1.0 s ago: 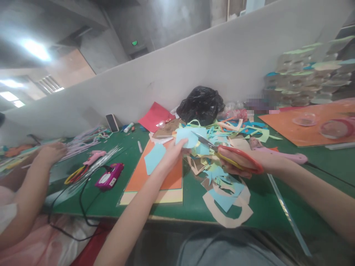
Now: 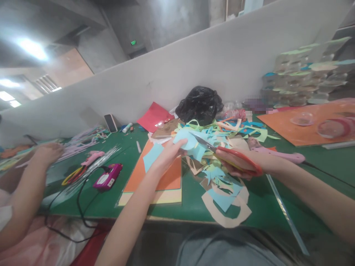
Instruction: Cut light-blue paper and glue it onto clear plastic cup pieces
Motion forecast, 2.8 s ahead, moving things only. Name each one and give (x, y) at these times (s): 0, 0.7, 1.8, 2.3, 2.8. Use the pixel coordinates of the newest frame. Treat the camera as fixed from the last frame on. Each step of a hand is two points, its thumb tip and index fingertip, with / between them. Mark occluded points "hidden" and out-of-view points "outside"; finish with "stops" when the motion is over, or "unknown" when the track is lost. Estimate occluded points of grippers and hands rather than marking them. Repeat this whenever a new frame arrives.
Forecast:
right hand: (217, 153)/(235, 172) (212, 151)/(232, 167) (225, 157)/(234, 173) (215, 153)/(237, 174) (213, 152)/(228, 171)

